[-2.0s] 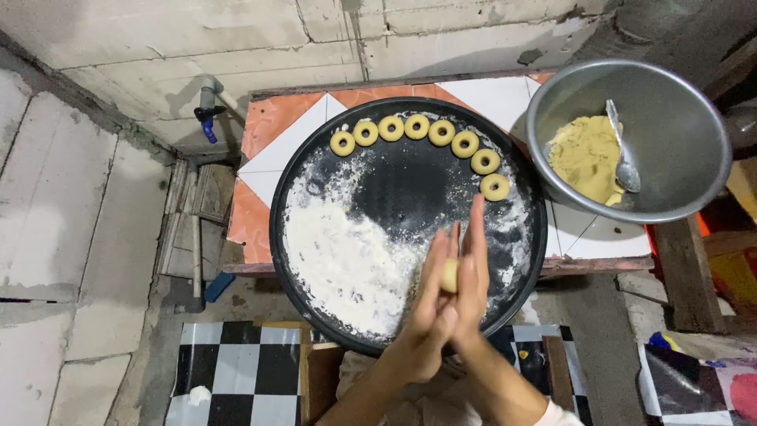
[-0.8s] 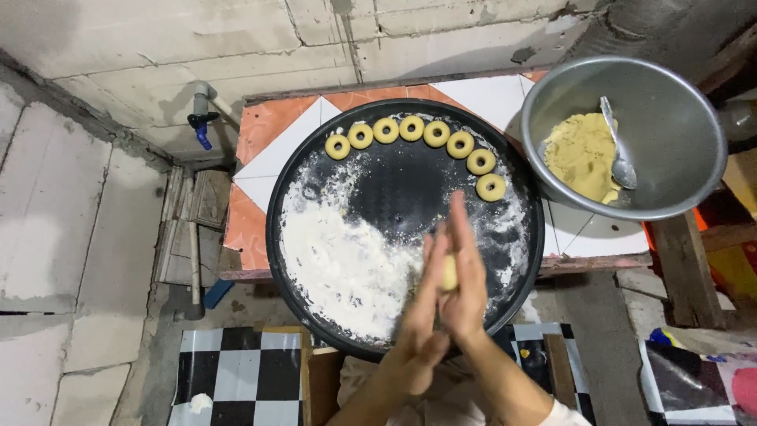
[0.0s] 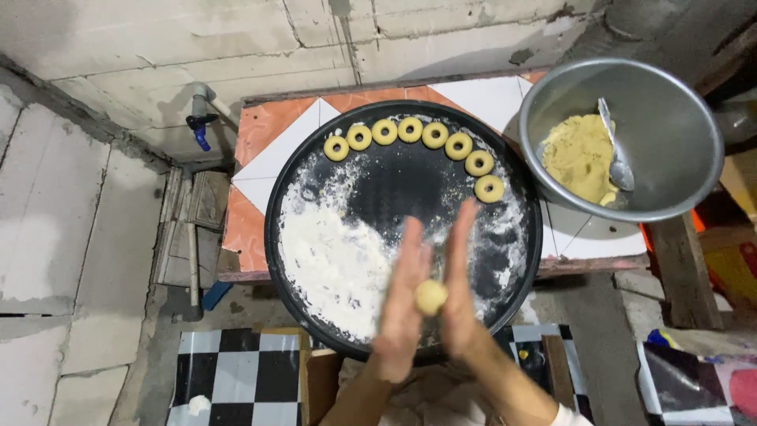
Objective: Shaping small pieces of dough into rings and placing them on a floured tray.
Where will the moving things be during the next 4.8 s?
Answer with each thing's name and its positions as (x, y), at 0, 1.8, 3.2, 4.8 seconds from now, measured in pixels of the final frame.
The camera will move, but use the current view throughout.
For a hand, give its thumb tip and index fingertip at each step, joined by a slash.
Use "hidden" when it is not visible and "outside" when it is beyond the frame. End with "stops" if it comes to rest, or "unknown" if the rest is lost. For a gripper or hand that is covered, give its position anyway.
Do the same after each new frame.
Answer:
small yellow dough ball: (431, 297) (431, 321) (424, 308) (417, 300)
left hand: (404, 270)/(408, 227) (414, 330)/(424, 260) (410, 295)/(404, 243) (417, 288)/(402, 220)
right hand: (457, 274)/(468, 205) (447, 295)/(466, 232) (433, 290)/(423, 252) (445, 335)/(425, 259)

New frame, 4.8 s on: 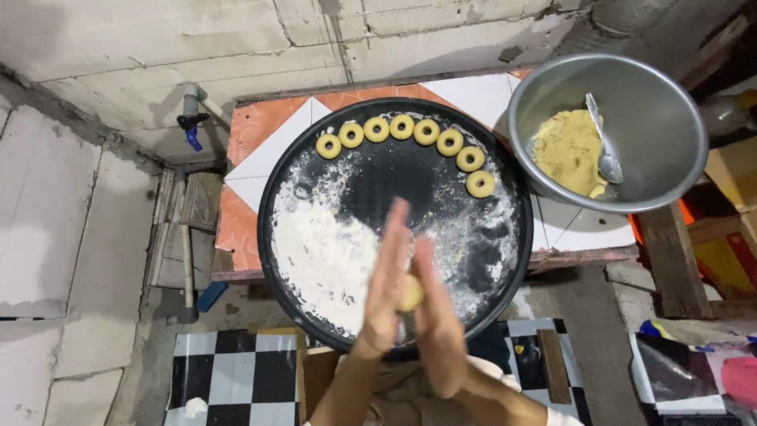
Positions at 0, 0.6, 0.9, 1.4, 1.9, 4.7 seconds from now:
small yellow dough ball: (409, 292) (414, 307) (423, 305) (385, 319) hidden (421, 295)
left hand: (409, 280)/(394, 214) (340, 335)/(394, 226) (353, 349)/(406, 238) (309, 312)/(355, 220) (326, 297)/(369, 222) (414, 297)/(409, 241)
right hand: (436, 325)/(417, 252) (425, 322)/(449, 233) (444, 290)/(466, 213) (386, 349)/(413, 256) (376, 334)/(403, 289) (441, 299)/(453, 245)

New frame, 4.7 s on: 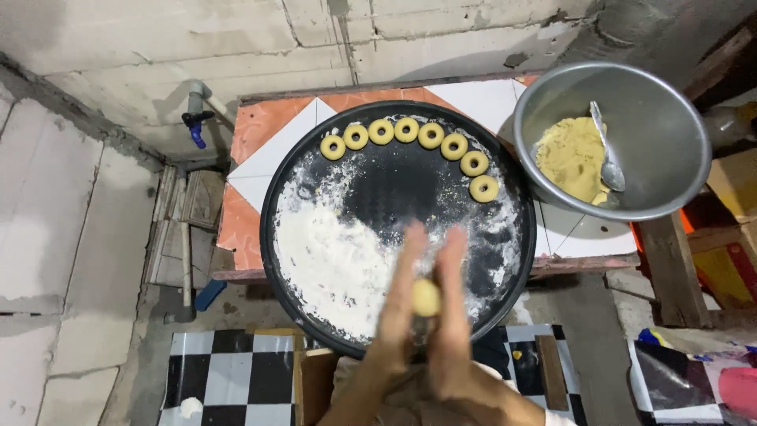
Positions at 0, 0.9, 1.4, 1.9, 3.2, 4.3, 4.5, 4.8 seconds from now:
small yellow dough ball: (425, 297) (440, 289) (442, 286) (403, 299) (403, 314) (388, 329) (419, 324) (396, 323)
left hand: (417, 298)/(413, 243) (415, 305)/(419, 235) (433, 339)/(434, 256) (391, 310)/(377, 236) (383, 281)/(377, 217) (332, 328)/(370, 228) (385, 292)/(401, 235) (348, 302)/(371, 223)
right hand: (445, 300)/(457, 247) (467, 273)/(468, 221) (445, 266)/(454, 219) (420, 290)/(404, 257) (428, 324)/(420, 270) (394, 345)/(410, 287) (434, 341)/(444, 254) (398, 372)/(411, 301)

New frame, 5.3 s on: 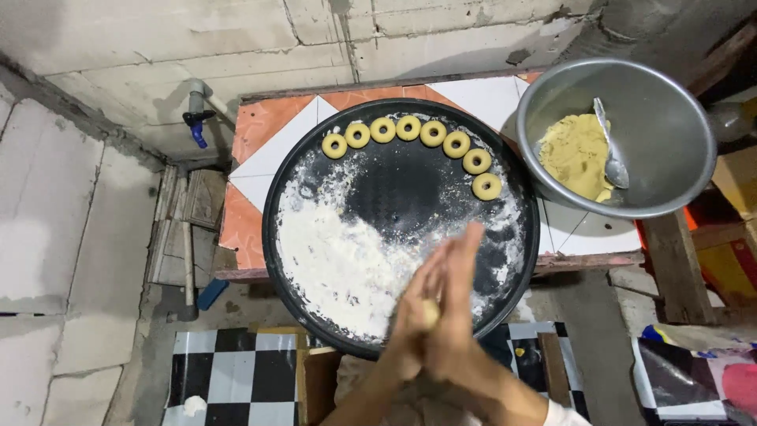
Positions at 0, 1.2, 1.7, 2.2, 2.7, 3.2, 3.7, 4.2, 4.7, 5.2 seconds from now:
small yellow dough ball: (429, 314) (429, 294) (444, 286) (445, 278) (441, 299) (411, 305) (421, 297) (442, 295) (450, 297) (427, 311)
left hand: (394, 307)/(410, 238) (416, 290)/(416, 233) (434, 293)/(444, 237) (436, 338)/(442, 275) (439, 348)/(435, 270) (418, 315)/(410, 250) (413, 290)/(412, 243) (434, 347)/(456, 290) (432, 355)/(447, 276) (389, 318)/(401, 233)
right hand: (486, 347)/(458, 237) (442, 301)/(432, 242) (459, 279)/(455, 225) (456, 268)/(459, 214) (461, 244)/(431, 228) (438, 323)/(426, 270) (445, 322)/(446, 266) (464, 281)/(452, 235) (460, 272)/(463, 219) (414, 327)/(454, 223)

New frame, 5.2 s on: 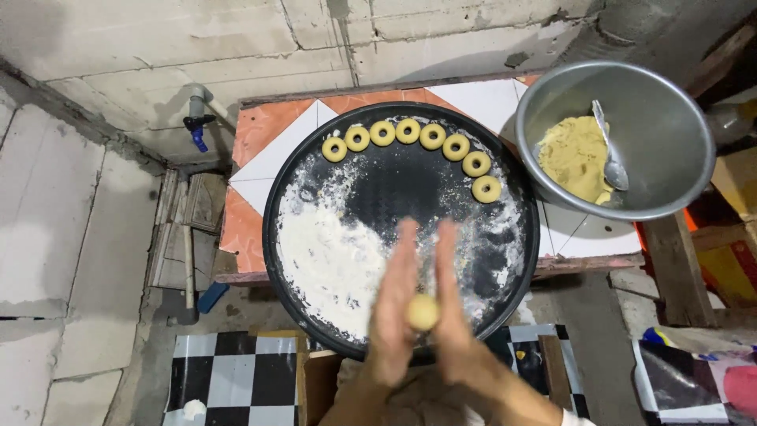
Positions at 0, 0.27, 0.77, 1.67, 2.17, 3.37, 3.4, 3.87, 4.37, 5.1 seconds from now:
small yellow dough ball: (422, 312) (433, 318) (414, 322) (394, 328) (411, 326) (414, 309) (422, 298) (439, 294) (456, 312) (425, 332)
left hand: (385, 320)/(396, 235) (406, 349)/(433, 240) (365, 354)/(387, 256) (345, 342)/(371, 227) (364, 329)/(379, 231) (402, 284)/(385, 229) (410, 290)/(398, 230) (440, 324)/(421, 242) (448, 338)/(444, 248) (378, 345)/(414, 234)
right hand: (410, 328)/(448, 224) (429, 339)/(459, 230) (444, 331)/(460, 239) (409, 352)/(429, 259) (445, 374)/(441, 282) (429, 323)/(425, 258) (444, 315)/(441, 247) (447, 273)/(450, 226) (456, 307)/(448, 252) (431, 385)/(433, 303)

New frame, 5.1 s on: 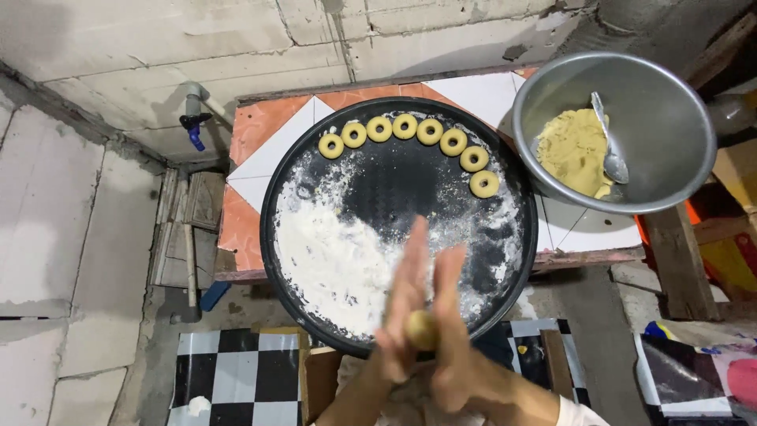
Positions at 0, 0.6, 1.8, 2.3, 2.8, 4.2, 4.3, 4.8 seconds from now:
small yellow dough ball: (421, 330) (421, 312) (420, 312) (413, 319) (402, 319) (408, 314) (434, 315) (427, 311)
left hand: (373, 343)/(410, 231) (354, 336)/(402, 236) (388, 306)/(414, 238) (381, 355)/(392, 248) (391, 307)/(380, 239) (383, 342)/(376, 236) (408, 388)/(404, 265) (399, 374)/(409, 275)
right hand: (427, 383)/(429, 301) (435, 315)/(445, 245) (432, 271)/(449, 219) (430, 300)/(440, 230) (427, 303)/(423, 248) (402, 299)/(400, 252) (385, 312)/(390, 246) (458, 293)/(450, 223)

